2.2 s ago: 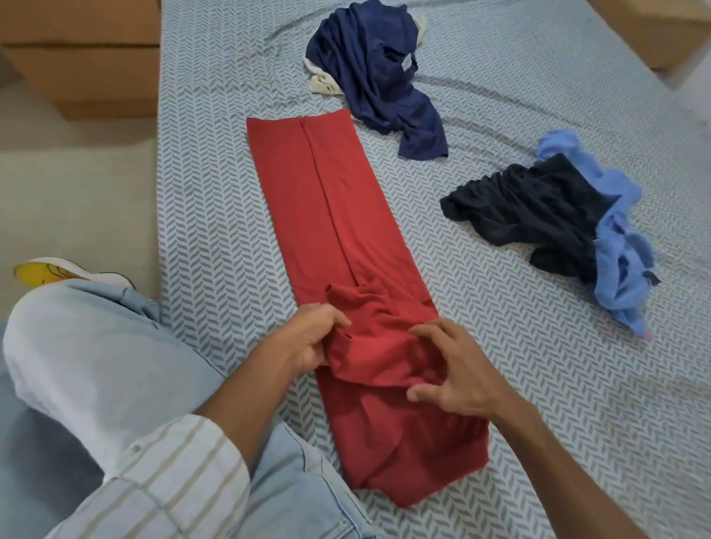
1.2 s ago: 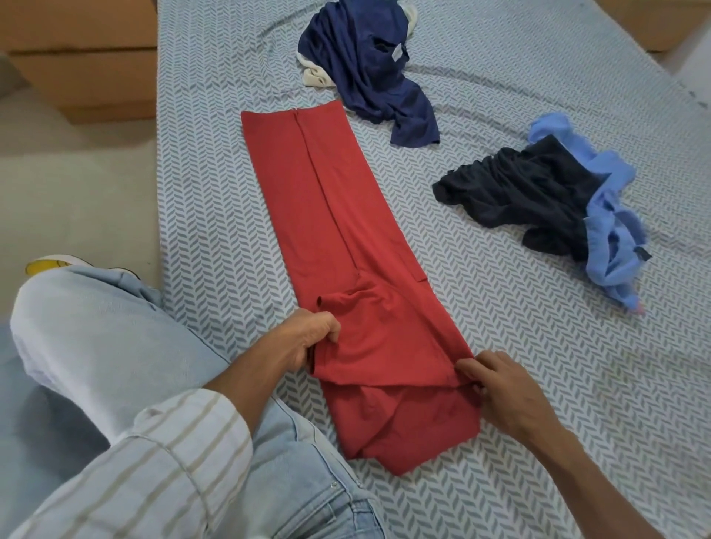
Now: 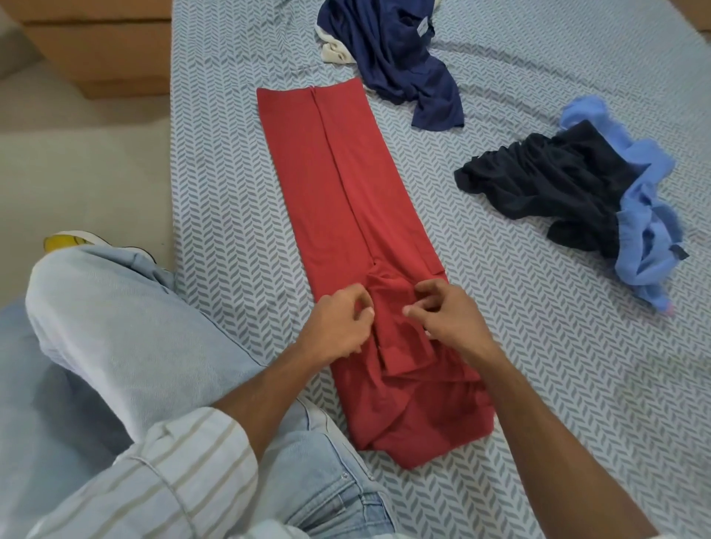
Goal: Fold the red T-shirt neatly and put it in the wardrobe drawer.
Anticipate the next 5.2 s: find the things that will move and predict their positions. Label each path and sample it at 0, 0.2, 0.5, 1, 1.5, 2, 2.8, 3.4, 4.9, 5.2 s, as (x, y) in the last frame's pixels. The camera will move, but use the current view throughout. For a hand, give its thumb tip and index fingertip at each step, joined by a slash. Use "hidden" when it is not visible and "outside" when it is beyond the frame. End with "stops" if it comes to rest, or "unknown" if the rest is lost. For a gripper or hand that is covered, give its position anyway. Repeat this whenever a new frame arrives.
red polo T-shirt: (371, 264) (377, 263) (372, 258) (369, 260) (377, 269) (377, 269) (362, 224) (368, 253) (377, 273) (374, 267)
left hand: (370, 306)/(375, 306) (375, 287)/(374, 259) (387, 289)/(396, 276) (381, 287)/(366, 297) (356, 249)/(350, 238) (271, 123)/(266, 142) (275, 96)/(266, 92) (290, 158)/(288, 152) (331, 242)/(332, 249) (298, 213)/(294, 238)
right hand: (401, 308)/(411, 291) (395, 332)/(414, 292) (402, 354)/(414, 334) (417, 355)/(423, 355) (407, 280)/(432, 286) (355, 111)/(367, 111) (352, 89)/(353, 83) (412, 149)/(410, 137) (404, 220)/(409, 221) (400, 179)/(410, 183)

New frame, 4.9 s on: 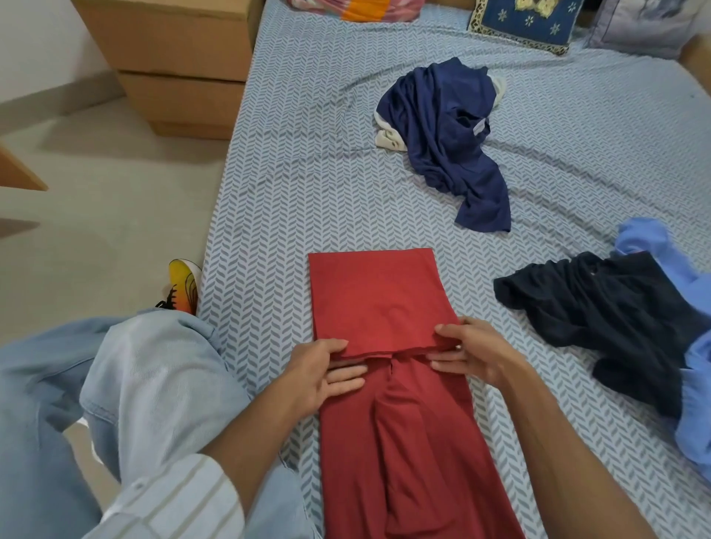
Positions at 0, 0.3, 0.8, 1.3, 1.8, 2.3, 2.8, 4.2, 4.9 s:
red polo T-shirt: (394, 389) (393, 384) (389, 368) (388, 374) (417, 523) (420, 520) (429, 515) (402, 303) (345, 336)
left hand: (351, 348)/(351, 351) (322, 308)/(313, 332) (317, 264)/(311, 261) (327, 265)/(320, 256) (359, 476)/(375, 450) outside (415, 495)/(399, 417) (335, 314)/(337, 288) (273, 369)/(302, 364)
right hand: (434, 333)/(438, 332) (435, 285)/(446, 289) (424, 252)/(425, 250) (428, 258)/(431, 251) (528, 451)/(530, 439) outside (449, 448)/(450, 397) (464, 324)/(449, 274) (392, 382)/(380, 349)

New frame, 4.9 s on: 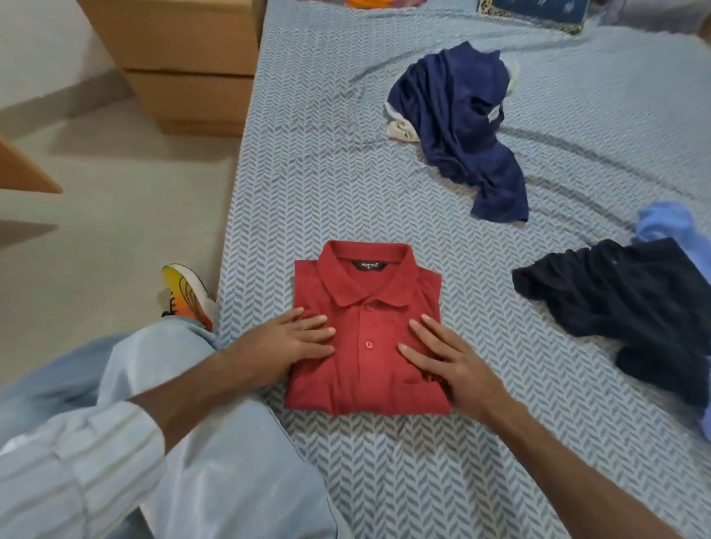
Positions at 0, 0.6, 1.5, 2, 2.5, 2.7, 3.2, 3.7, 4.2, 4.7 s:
red polo T-shirt: (368, 331) (369, 336) (367, 338) (367, 336) (366, 337) (367, 336) (366, 337) (366, 340) (368, 336) (352, 335)
left hand: (298, 365)/(325, 359) (322, 379)/(294, 365) (317, 390)/(302, 376) (316, 393)/(301, 377) (315, 394)/(302, 377) (314, 394)/(302, 376) (316, 397)/(298, 379) (305, 370)/(289, 362) (329, 321)/(315, 316) (304, 284)/(312, 276)
right hand: (415, 375)/(402, 343) (435, 381)/(443, 386) (430, 315)/(435, 328) (431, 287)/(429, 301) (424, 341)/(426, 343) (413, 324)/(426, 333) (416, 368)/(425, 372) (419, 372)/(449, 367) (400, 327)/(411, 322) (404, 300)/(400, 289)

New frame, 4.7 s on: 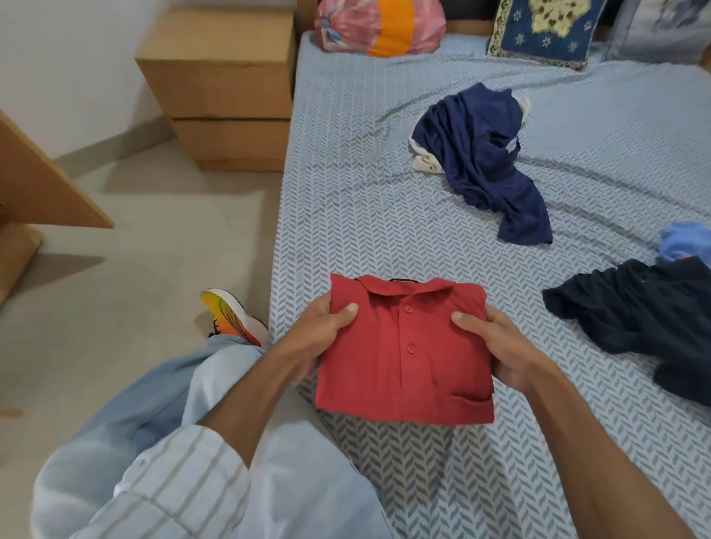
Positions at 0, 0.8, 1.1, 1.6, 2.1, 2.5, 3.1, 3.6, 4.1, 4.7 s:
red polo T-shirt: (407, 350) outside outside outside hidden hidden outside outside outside hidden
left hand: (358, 305)/(363, 298) outside outside outside unknown
right hand: (450, 318)/(443, 308) (109, 464)/(107, 376) (70, 371)/(73, 311) outside unknown

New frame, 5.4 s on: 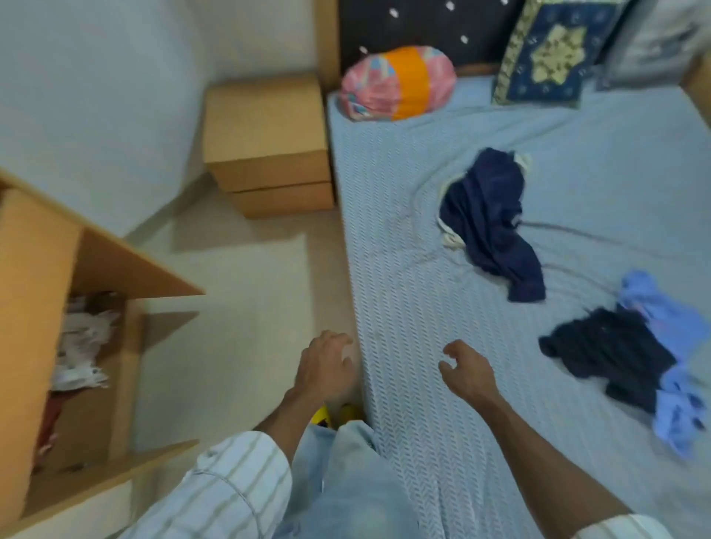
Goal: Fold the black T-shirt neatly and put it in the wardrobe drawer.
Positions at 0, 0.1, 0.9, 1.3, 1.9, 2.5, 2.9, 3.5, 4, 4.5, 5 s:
black polo T-shirt: (613, 350) (613, 350) (613, 350) (613, 350) (613, 354) (575, 411) (506, 381) (502, 381) (504, 386) (492, 377) (480, 370)
left hand: (349, 360)/(351, 340) (375, 374)/(379, 355) (411, 409)/(413, 375) (470, 435)/(465, 418) (496, 425)/(499, 391) (483, 403)/(493, 396) (450, 364)/(460, 367) (453, 364)/(460, 357) (456, 357)/(460, 335) (416, 341)/(422, 318) (425, 322)/(439, 320)
right hand: (440, 365)/(444, 355) (461, 392)/(468, 379) (446, 428)/(464, 394) (504, 421)/(505, 403) (578, 377)/(577, 370) (496, 413)/(496, 405) (519, 377)/(515, 373) (562, 367)/(555, 365) (629, 361)/(632, 353) (655, 358)/(639, 345) (596, 344)/(578, 330)

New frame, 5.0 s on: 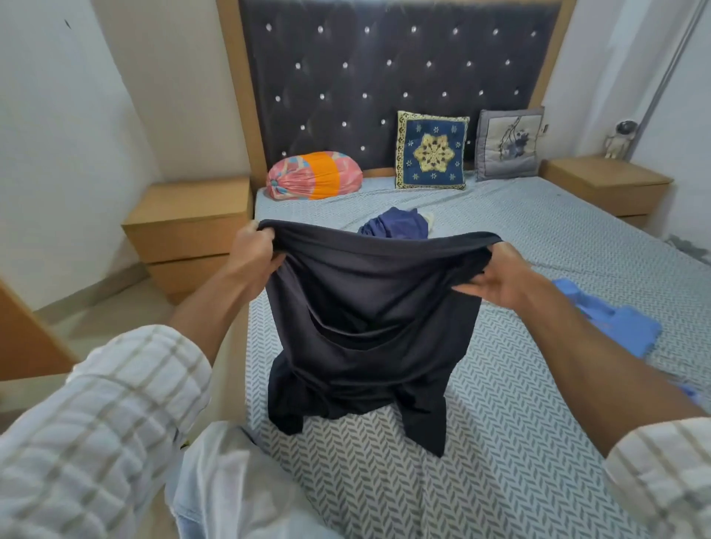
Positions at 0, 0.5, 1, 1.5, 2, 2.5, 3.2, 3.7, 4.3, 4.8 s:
black polo T-shirt: (367, 328) (364, 353) (373, 340) (371, 351) (397, 347) (390, 293) (407, 299) (426, 284) (438, 337) (460, 102)
left hand: (270, 234)/(282, 224) (312, 372)/(291, 348) (275, 356)/(283, 361) (335, 399)/(344, 387) (353, 294)/(352, 298) (315, 200)/(316, 211) (321, 229)/(331, 227) (327, 241)/(327, 213) (345, 269)/(359, 265) (305, 26)/outside
right hand: (477, 250)/(457, 247) (392, 387)/(438, 354) (463, 358)/(462, 362) (394, 395)/(389, 387) (370, 309)/(382, 298) (441, 218)/(440, 225) (501, 197)/(502, 204) (591, 135)/(567, 143) (547, 284)/(529, 274) (652, 81)/(631, 36)

